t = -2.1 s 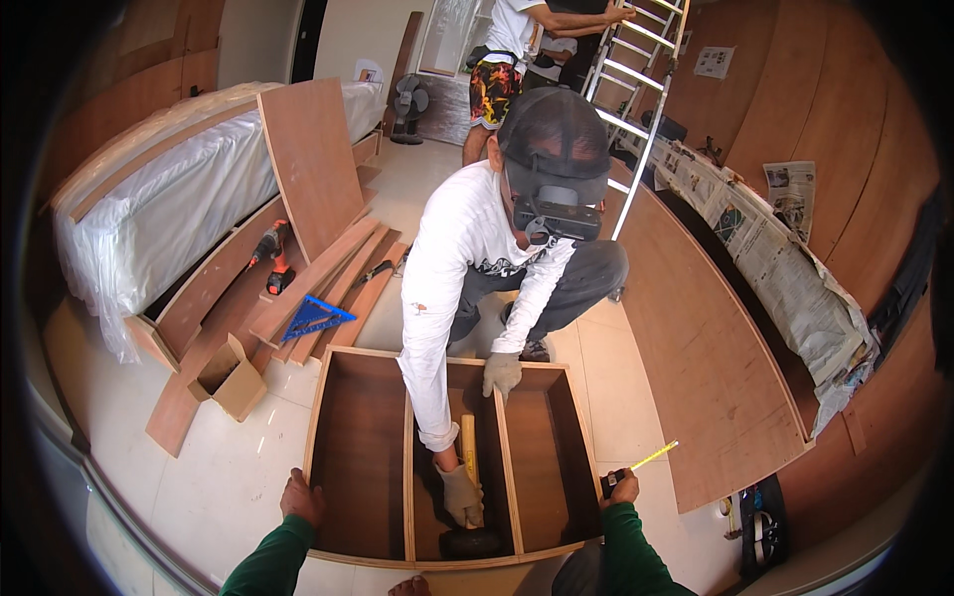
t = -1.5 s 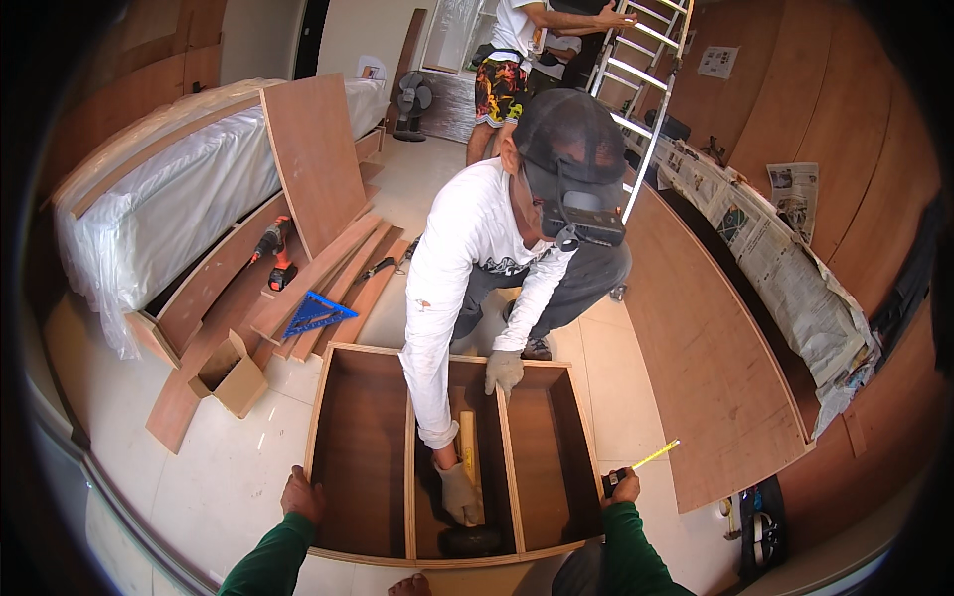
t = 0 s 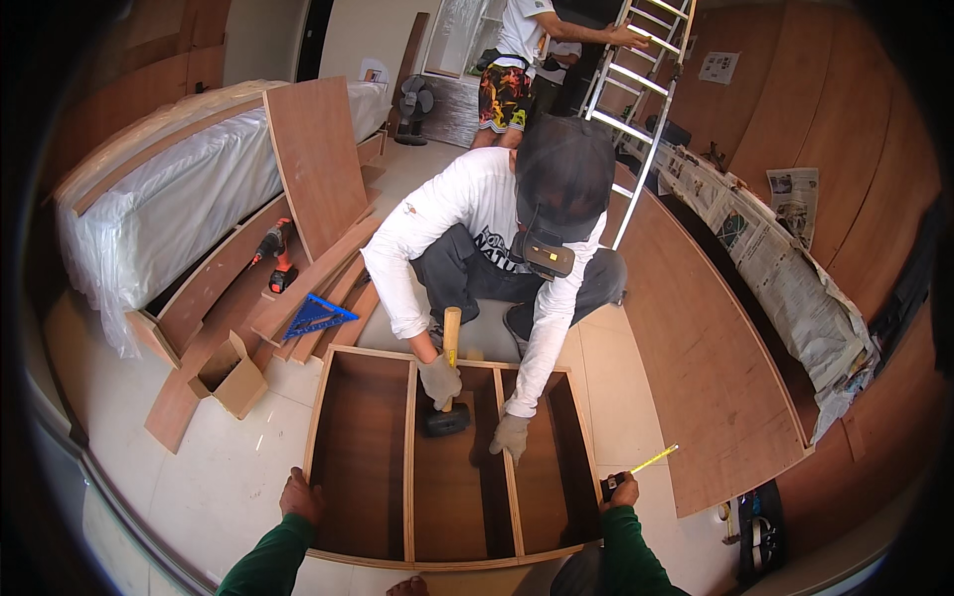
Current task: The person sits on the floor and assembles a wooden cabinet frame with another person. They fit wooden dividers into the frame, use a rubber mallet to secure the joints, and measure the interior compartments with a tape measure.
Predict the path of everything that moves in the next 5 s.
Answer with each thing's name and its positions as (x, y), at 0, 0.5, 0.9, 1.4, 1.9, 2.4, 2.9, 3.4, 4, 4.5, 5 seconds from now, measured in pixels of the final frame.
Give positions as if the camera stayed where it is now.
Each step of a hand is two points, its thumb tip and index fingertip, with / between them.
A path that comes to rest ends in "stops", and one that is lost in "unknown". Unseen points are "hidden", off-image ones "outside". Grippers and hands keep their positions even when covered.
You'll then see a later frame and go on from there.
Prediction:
tape measure with yellow blade: (613, 484) (614, 483) (614, 485) (615, 481) (616, 484) (610, 475) (615, 471) (611, 469) (608, 494) outside hidden
left hand: (318, 491)/(297, 476) (317, 491)/(299, 477) (318, 491)/(298, 475) (314, 487)/(296, 473) (309, 486)/(290, 472) (320, 551)/(276, 515) (307, 503)/(297, 511) (345, 510)/(336, 514) (365, 523)/(354, 523) (355, 519)/(343, 518) (366, 527)/(356, 523)
right hand: (628, 472)/(621, 475) (628, 472)/(622, 475) (628, 473)/(622, 475) (626, 470)/(621, 473) (626, 473)/(620, 473) (617, 468)/(612, 471) (618, 466)/(612, 469) (617, 464)/(613, 466) (615, 497)/(617, 492) outside/(539, 590) outside

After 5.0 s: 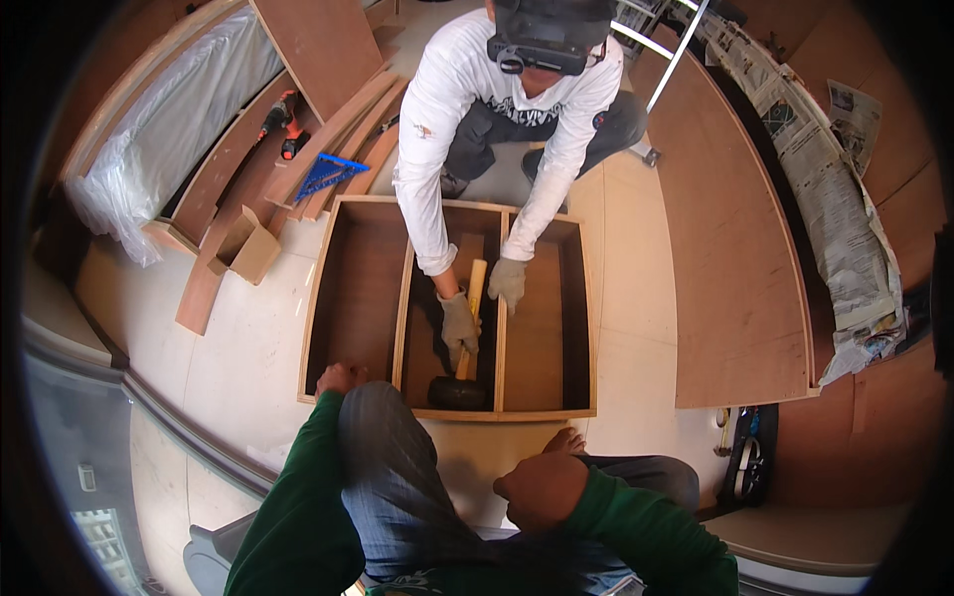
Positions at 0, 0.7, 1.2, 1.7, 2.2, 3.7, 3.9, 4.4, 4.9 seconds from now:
right hand: (518, 508)/(517, 499) (499, 492)/(505, 486) (496, 480)/(497, 467) (507, 490)/(509, 482) (505, 505)/(508, 498) (511, 512)/(510, 500) (511, 511)/(509, 499) (510, 513)/(506, 500) (505, 516)/(502, 501)

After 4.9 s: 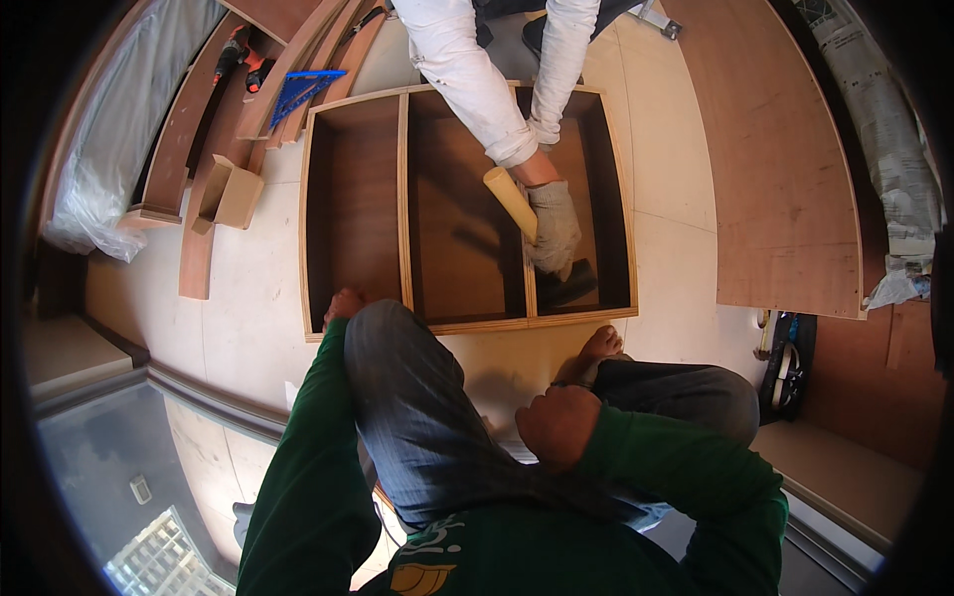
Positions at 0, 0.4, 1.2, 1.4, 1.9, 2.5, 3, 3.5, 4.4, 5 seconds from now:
tape measure with yellow blade: hidden hidden hidden (590, 350) (601, 347) (488, 280) (476, 282) (436, 313) (534, 260) (601, 302)
left hand: (370, 300)/(363, 299) (370, 300)/(365, 298) (357, 286)/(357, 286) (332, 252)/(334, 239) (601, 350)/(606, 337) (272, 247)/(271, 234) (325, 275)/(328, 270) (323, 313)/(324, 308) (404, 271)/(403, 269) (538, 298)/(535, 294)
right hand: (546, 448)/(542, 430) (545, 448)/(540, 429) (536, 415)/(543, 394) (580, 377)/(598, 310) (590, 350)/(631, 275) (705, 326)/(702, 321) (662, 291)/(661, 289) (548, 310)/(551, 307) (626, 253)/(626, 248) (663, 300)/(664, 301)

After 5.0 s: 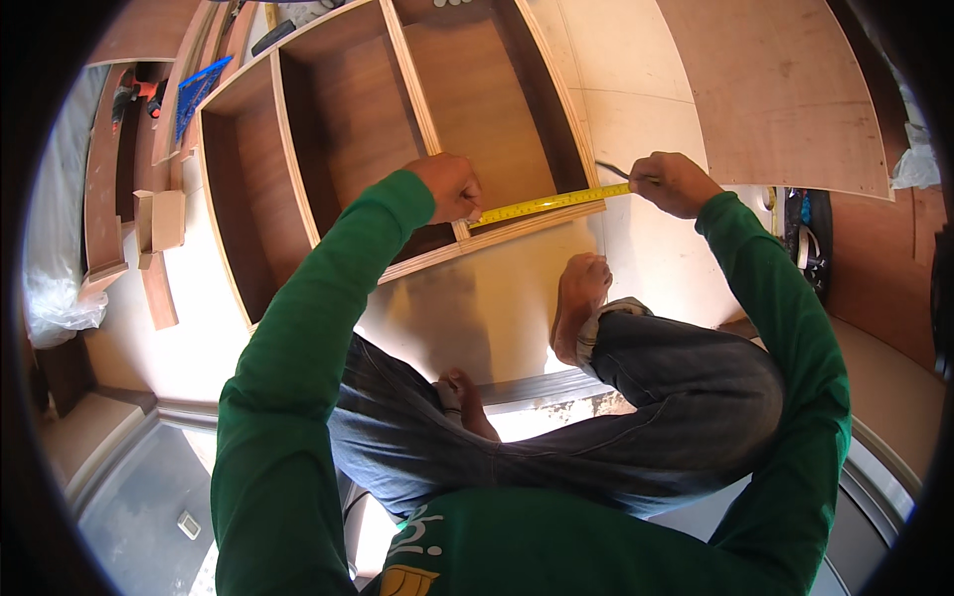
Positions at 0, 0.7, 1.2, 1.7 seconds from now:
left hand: (470, 214)/(468, 211) (459, 217)/(454, 214) (454, 219)/(459, 217) (451, 218)/(459, 220)
right hand: (638, 185)/(640, 186) (612, 191)/(612, 187) stops

